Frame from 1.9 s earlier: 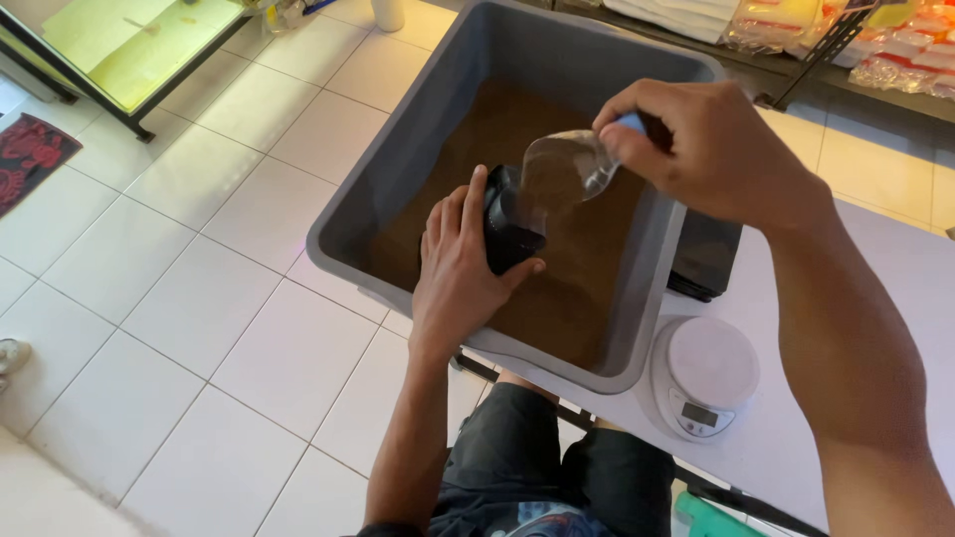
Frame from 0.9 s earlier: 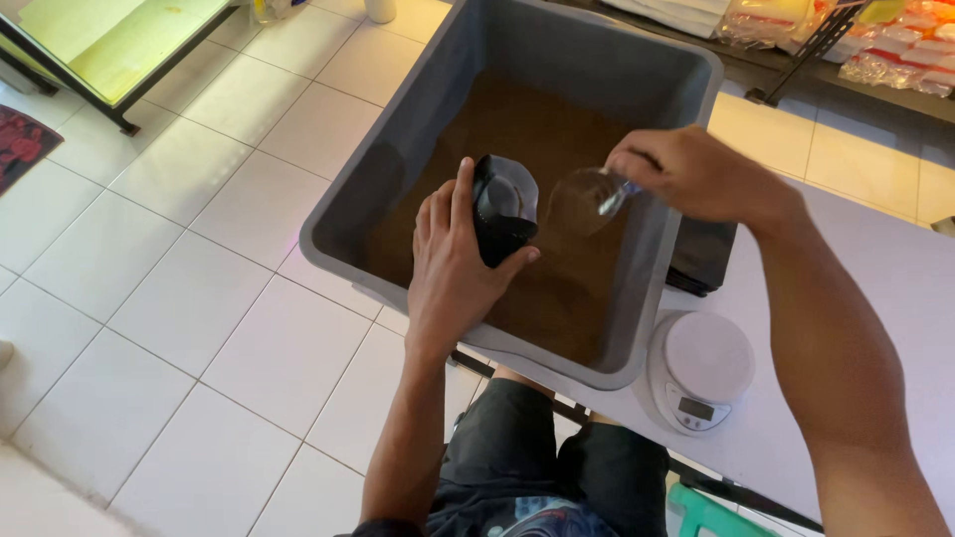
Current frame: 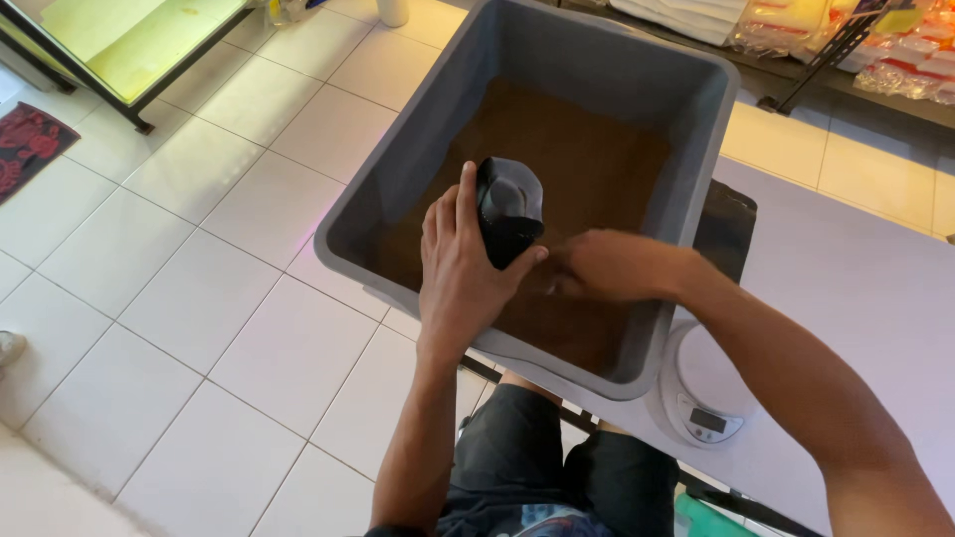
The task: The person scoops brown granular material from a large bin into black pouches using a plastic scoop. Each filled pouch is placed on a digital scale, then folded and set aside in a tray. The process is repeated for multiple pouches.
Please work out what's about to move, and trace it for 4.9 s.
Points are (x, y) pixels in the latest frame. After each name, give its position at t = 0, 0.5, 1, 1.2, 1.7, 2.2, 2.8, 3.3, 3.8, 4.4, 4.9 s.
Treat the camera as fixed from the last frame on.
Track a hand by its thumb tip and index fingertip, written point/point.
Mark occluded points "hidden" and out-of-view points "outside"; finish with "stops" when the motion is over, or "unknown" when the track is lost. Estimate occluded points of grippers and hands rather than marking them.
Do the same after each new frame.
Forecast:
clear plastic bottle scoop with blue cap: (549, 283) (620, 186) (576, 165) (591, 169) (549, 292) (625, 160) (582, 199) (575, 261) (581, 165) (535, 287) (608, 191)
right hand: (555, 286)/(555, 292) (661, 146)/(643, 160) (615, 161)/(600, 143) (624, 164)/(611, 148) (554, 292)/(540, 297) (675, 108)/(656, 124) (591, 193)/(596, 179) (579, 233)/(581, 245) (616, 135)/(606, 131) (546, 290)/(539, 290) (646, 149)/(634, 166)

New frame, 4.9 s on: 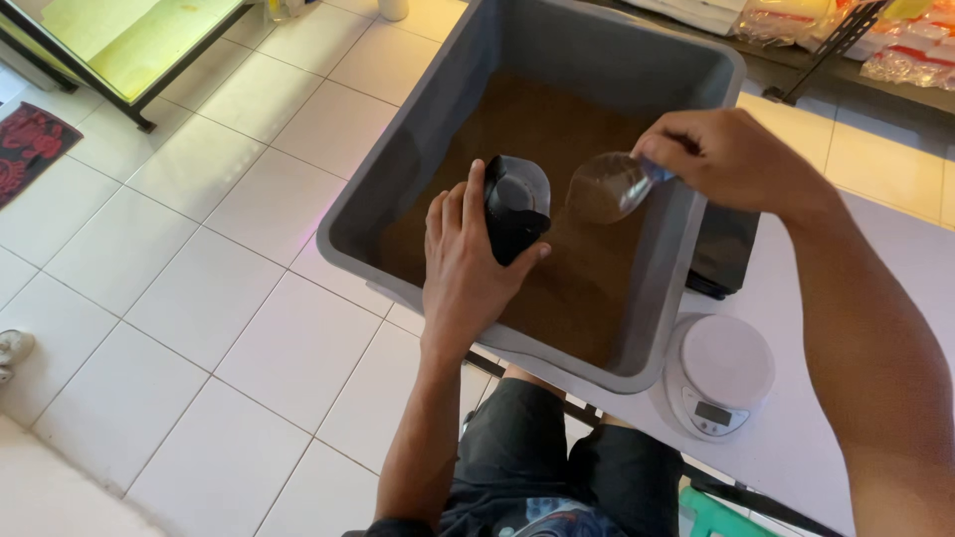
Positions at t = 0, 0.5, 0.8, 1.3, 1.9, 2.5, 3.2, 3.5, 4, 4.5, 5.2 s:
clear plastic bottle scoop with blue cap: (612, 185) (572, 141) (560, 210) (589, 253) (563, 157) (546, 284) (583, 149) (583, 129) (546, 262) (613, 143) (564, 226)
right hand: (650, 142)/(638, 159) (604, 133)/(596, 110) (573, 215)/(576, 201) (589, 207)/(592, 223) (594, 155)/(583, 134) (539, 284)/(573, 295) (628, 112)/(612, 114) (622, 112)/(614, 100) (540, 266)/(570, 268) (663, 89)/(644, 109) (565, 229)/(574, 218)

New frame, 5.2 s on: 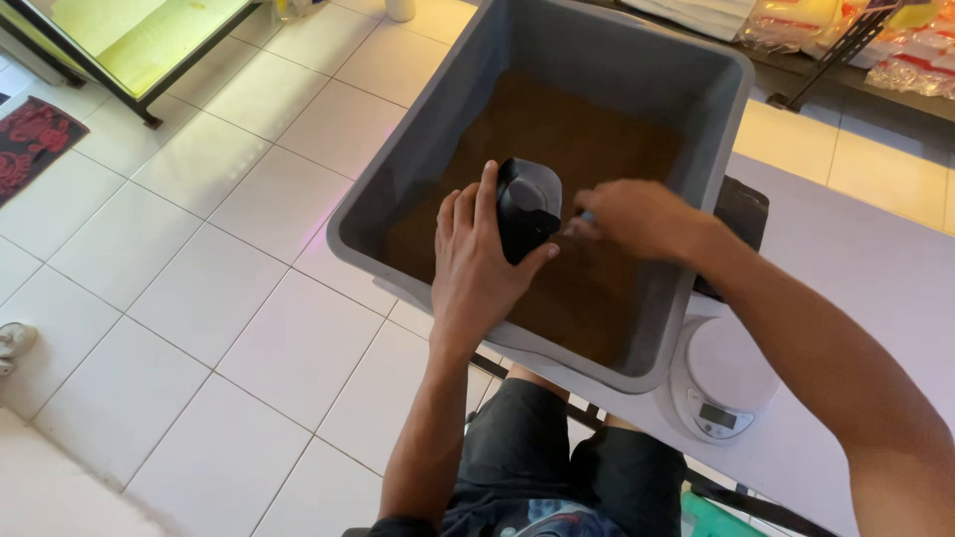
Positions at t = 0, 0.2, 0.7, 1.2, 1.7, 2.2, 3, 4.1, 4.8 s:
clear plastic bottle scoop with blue cap: (573, 227) (564, 248) (619, 142) (593, 149) (567, 261) (596, 149) (547, 280) (576, 170) (617, 171)
right hand: (575, 230)/(584, 219) (558, 244)/(568, 255) (671, 87)/(650, 105) (619, 129)/(614, 118) (559, 226)/(574, 252) (638, 96)/(621, 106) (542, 279)/(565, 290) (588, 151)/(598, 147) (653, 129)/(641, 146)

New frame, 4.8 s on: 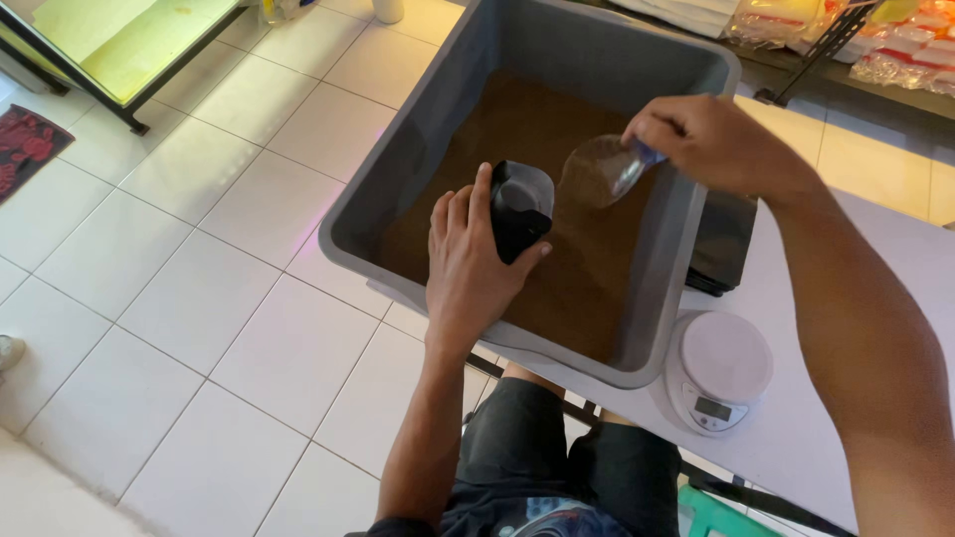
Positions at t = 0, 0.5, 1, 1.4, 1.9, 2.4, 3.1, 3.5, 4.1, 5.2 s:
clear plastic bottle scoop with blue cap: (607, 169) (570, 137) (542, 277) (602, 182) (569, 143) (544, 279) (581, 147) (584, 153) (571, 251) (548, 269)
right hand: (642, 126)/(630, 144) (609, 116)/(596, 106) (539, 276)/(566, 285) (632, 134)/(620, 154) (611, 119)/(595, 112) (534, 279)/(564, 285) (629, 111)/(609, 111) (610, 139)/(603, 122) (579, 213)/(586, 237) (548, 273)/(558, 283)

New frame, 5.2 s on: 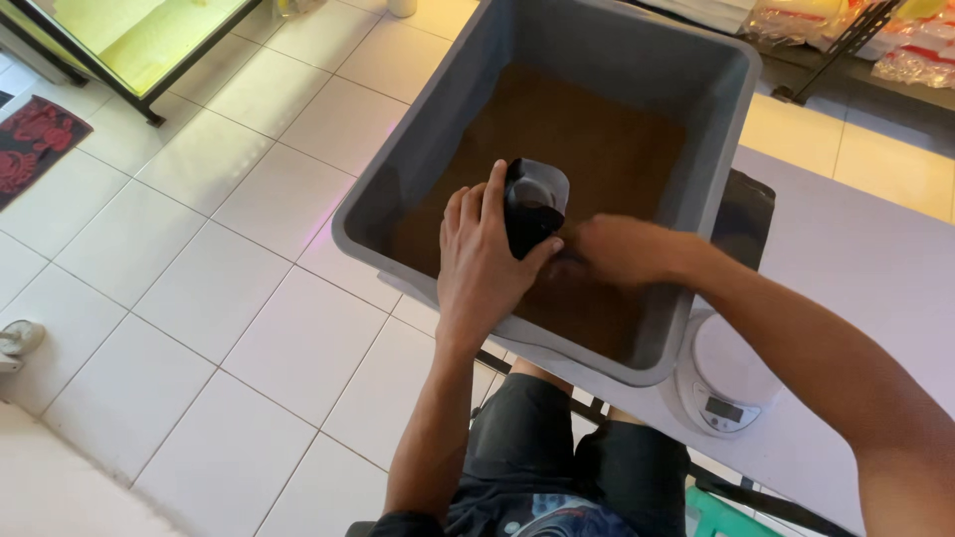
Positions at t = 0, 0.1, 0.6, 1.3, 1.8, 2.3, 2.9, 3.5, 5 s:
clear plastic bottle scoop with blue cap: (558, 265) (548, 284) (626, 147) (552, 265) stops
black stand-up pouch: (534, 210) (535, 212) (534, 211) (526, 203) (702, 164) outside (896, 438) (887, 437) (771, 341)
left hand: (556, 241)/(497, 163) (560, 247)/(499, 164) (557, 244)/(499, 165) (542, 218)/(497, 163) (788, 216)/(684, 106) outside/(954, 279) (815, 421)/(890, 385) (807, 430)/(882, 393) (665, 343)/(685, 289)
right hand: (560, 270)/(569, 280) (548, 281)/(570, 288) (672, 103)/(656, 112) (579, 263)/(561, 225) (687, 258)/(739, 186) (927, 396)/(925, 365) (880, 478)/(890, 472) (856, 466)/(858, 464) (823, 393)/(829, 379)

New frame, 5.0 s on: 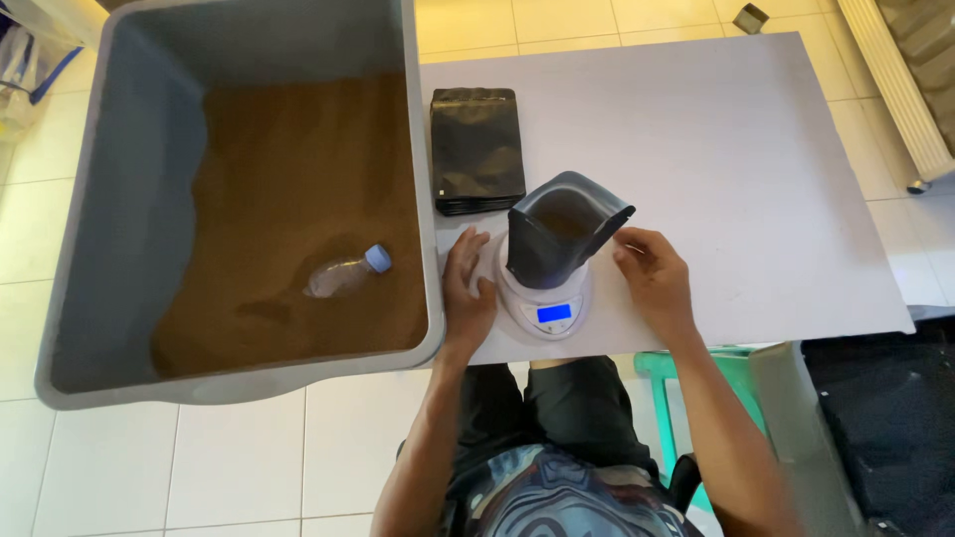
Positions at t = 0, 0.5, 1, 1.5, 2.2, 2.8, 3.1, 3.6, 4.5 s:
black stand-up pouch: (561, 231) (561, 231) (561, 231) (520, 218) (482, 223) (473, 225) (472, 225) (489, 222) (565, 234)
left hand: (485, 283)/(471, 227) (481, 275)/(475, 235) (507, 254)/(494, 219) (489, 245)/(497, 236) (469, 256)/(452, 222) (466, 255)/(454, 221) (465, 255)/(460, 226) (469, 262)/(451, 236) (499, 255)/(500, 215)
right hand: (621, 252)/(621, 236) (618, 251)/(619, 241) (600, 256)/(598, 242) (564, 273)/(581, 226) (547, 271)/(581, 185) (535, 268)/(559, 178) (534, 270)/(556, 177) (554, 268)/(587, 196) (561, 284)/(594, 220)

